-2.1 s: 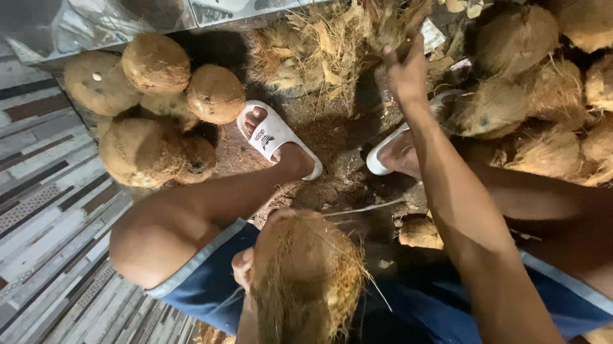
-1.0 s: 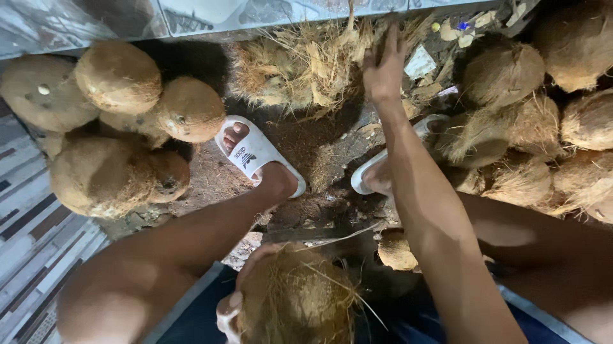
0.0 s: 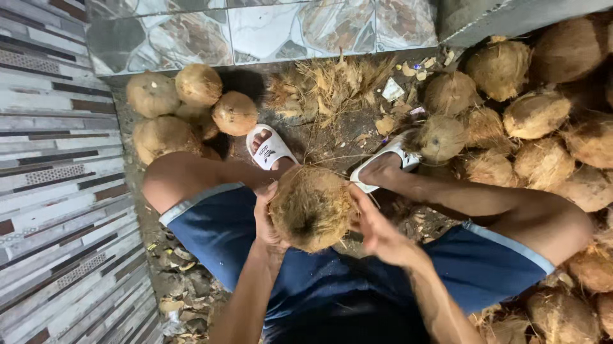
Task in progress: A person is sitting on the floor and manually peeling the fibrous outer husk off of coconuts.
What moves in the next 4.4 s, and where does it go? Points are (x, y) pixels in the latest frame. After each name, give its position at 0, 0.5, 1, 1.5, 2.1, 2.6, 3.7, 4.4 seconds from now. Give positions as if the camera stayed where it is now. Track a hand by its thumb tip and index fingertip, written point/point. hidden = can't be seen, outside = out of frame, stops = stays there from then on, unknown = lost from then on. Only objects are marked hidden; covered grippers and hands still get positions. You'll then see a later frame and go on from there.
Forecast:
brown fibrous coconut: (310, 208) (349, 235) (343, 234) (329, 255) (330, 262) (332, 256) (330, 264) (327, 263)
tuft of coconut husk fiber: hidden hidden hidden hidden hidden hidden (368, 256) (385, 223)
left hand: (267, 188)/(296, 176) (311, 242)/(319, 193) (288, 231)/(323, 207) (298, 224)/(320, 217) (325, 235)/(334, 224) (317, 230)/(327, 222) (314, 231)/(325, 221) (289, 233)/(326, 217)
right hand: (369, 252)/(347, 184) (358, 279)/(375, 205) (349, 293)/(380, 218) (367, 298)/(363, 253) (354, 283)/(346, 281) (365, 273)/(357, 257) (354, 288)/(350, 237) (390, 201)/(377, 218)

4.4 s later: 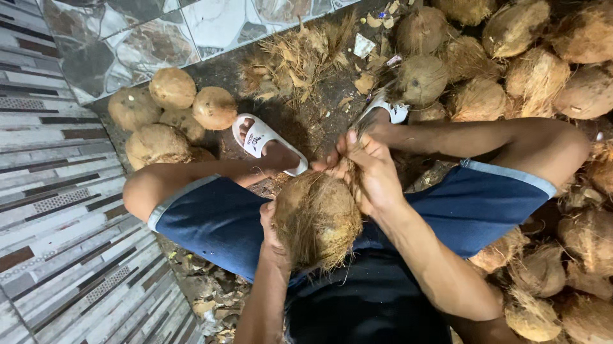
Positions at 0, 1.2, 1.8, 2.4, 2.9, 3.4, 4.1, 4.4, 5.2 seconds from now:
brown fibrous coconut: (316, 220) (282, 209) (254, 188) (278, 210) (271, 214) (263, 181) (274, 166) (287, 171) (324, 188)
tuft of coconut husk fiber: (351, 158) (359, 128) (379, 83) (345, 96) (319, 90) (317, 86) hidden hidden hidden
left hand: (272, 198)/(307, 176) (245, 203)/(262, 189) (239, 189)/(248, 187) (231, 206)/(237, 212) (253, 167)/(256, 167) (217, 180)/(235, 158) (225, 156)/(258, 142) (233, 160)/(265, 141) (290, 178)/(307, 159)
right hand: (350, 134)/(342, 155) (351, 147)/(337, 127) (368, 103)/(369, 92) (340, 101)/(342, 97) (313, 100)/(313, 91) (318, 96)/(319, 87) (313, 122)/(307, 115) (335, 172)/(328, 168) (386, 180)/(365, 207)

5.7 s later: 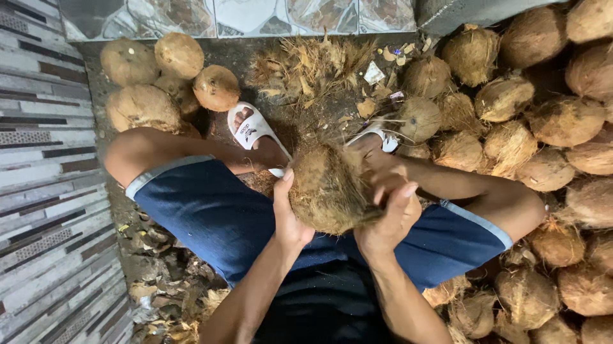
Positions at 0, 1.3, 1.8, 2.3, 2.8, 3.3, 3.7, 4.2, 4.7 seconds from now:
brown fibrous coconut: (328, 188) (330, 208) (324, 207) (327, 209) (312, 202) (302, 216) (271, 203) (269, 197) (293, 218)
tuft of coconut husk fiber: (372, 212) (366, 219) (379, 215) (392, 210) (356, 174) (428, 155) (427, 116) (365, 98) (355, 92)
left hand: (294, 176)/(304, 162) (317, 195)/(326, 178) (319, 195)/(323, 171) (306, 201)/(310, 191) (309, 189)/(322, 164) (257, 212)/(275, 198) (233, 210)/(247, 199) (236, 207)/(243, 196) (254, 196)/(264, 184)
right hand: (420, 186)/(375, 209) (386, 177)/(384, 228) (375, 218)/(355, 241) (445, 183)/(397, 209) (345, 201)/(360, 177) (424, 146)/(426, 143) (419, 122)/(421, 114) (359, 113)/(361, 107) (351, 97)/(357, 101)

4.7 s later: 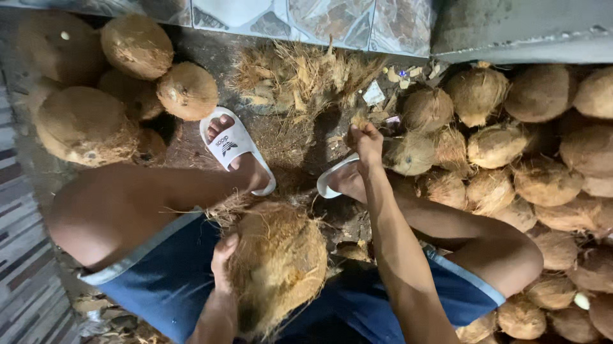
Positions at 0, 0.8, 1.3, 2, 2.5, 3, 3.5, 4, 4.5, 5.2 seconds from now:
brown fibrous coconut: (276, 266) (280, 268) (271, 258) (298, 230) (343, 312) outside outside outside outside (364, 342)
tuft of coconut husk fiber: (358, 124) (355, 62) (350, 70) hidden hidden hidden hidden hidden hidden hidden
left hand: (232, 237)/(245, 221) (227, 185)/(254, 184) (230, 189)/(240, 200) (265, 215)/(275, 197) outside/(290, 270) (305, 312)/(331, 293) (320, 289)/(327, 276) (346, 290)/(341, 265) (351, 303)/(348, 269) (325, 268)/(329, 240)
right hand: (353, 128)/(360, 136) (340, 68)/(346, 68) (349, 70)/(355, 69) (352, 205)/(331, 177) outside/(379, 256) outside/(399, 325) outside outside outside outside

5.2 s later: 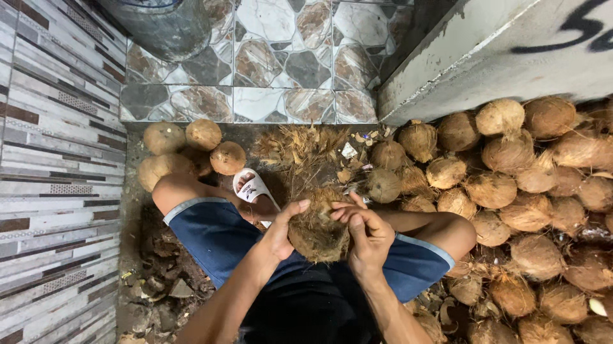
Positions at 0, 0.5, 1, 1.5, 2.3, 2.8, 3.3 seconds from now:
brown fibrous coconut: (319, 226) (320, 221) (321, 222) (324, 220) (277, 220) (268, 229) (259, 238)
small tuft of coconut husk fiber: hidden hidden hidden hidden (411, 189) (375, 189) (340, 191)
left hand: (303, 210)/(310, 208) (307, 200)/(313, 199) (308, 199)/(316, 203) (314, 197)/(326, 206) (276, 190)/(284, 189) (240, 204)/(259, 200) (236, 221)/(256, 215)
right hand: (354, 218)/(343, 228) (360, 217)/(349, 211) (360, 212)/(344, 225) (399, 199)/(376, 212) (439, 176)/(416, 184) (381, 191)/(368, 205) (331, 193)/(333, 196)

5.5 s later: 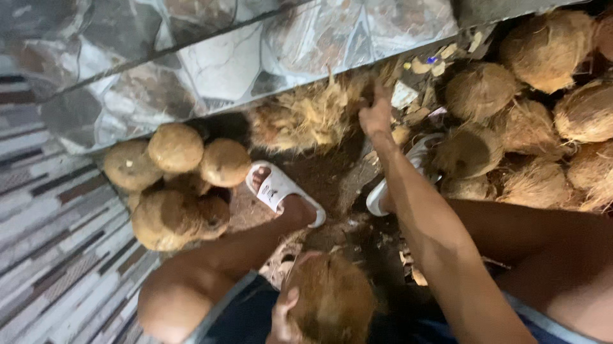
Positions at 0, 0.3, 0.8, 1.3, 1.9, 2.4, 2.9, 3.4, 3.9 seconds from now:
brown fibrous coconut: (329, 300) (331, 286) (329, 316) outside outside outside outside outside outside
left hand: (310, 217)/(316, 217) (299, 272)/(319, 242) (287, 286)/(305, 261) outside/(323, 294) (316, 324)/(339, 296) (317, 343)/(339, 294) outside/(336, 304) outside/(350, 305) (332, 315)/(337, 276)
right hand: (361, 103)/(373, 80) (357, 135)/(373, 118) outside/(356, 288) outside/(398, 318) outside outside outside outside outside

